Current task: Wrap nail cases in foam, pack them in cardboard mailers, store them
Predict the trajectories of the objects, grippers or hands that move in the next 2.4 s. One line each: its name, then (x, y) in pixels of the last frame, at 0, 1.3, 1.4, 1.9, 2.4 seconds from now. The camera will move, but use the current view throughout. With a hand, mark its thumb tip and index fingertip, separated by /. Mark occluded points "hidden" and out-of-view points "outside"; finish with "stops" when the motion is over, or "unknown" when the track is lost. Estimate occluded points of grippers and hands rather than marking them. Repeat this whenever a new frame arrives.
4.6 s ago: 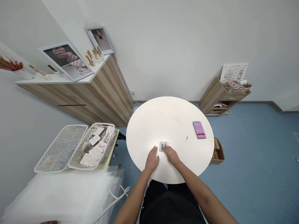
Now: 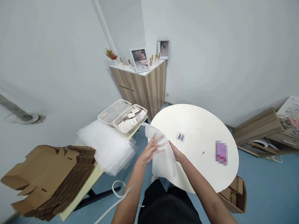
small clear nail case: (181, 137) (181, 136) (184, 135) (193, 137) (183, 146)
white foam sheet: (162, 152) (166, 138) (168, 137) (183, 139) (184, 143)
left hand: (159, 146)/(157, 133) (169, 151)/(169, 142) (171, 149)/(171, 140) (186, 153)/(186, 144) (173, 157)/(176, 152)

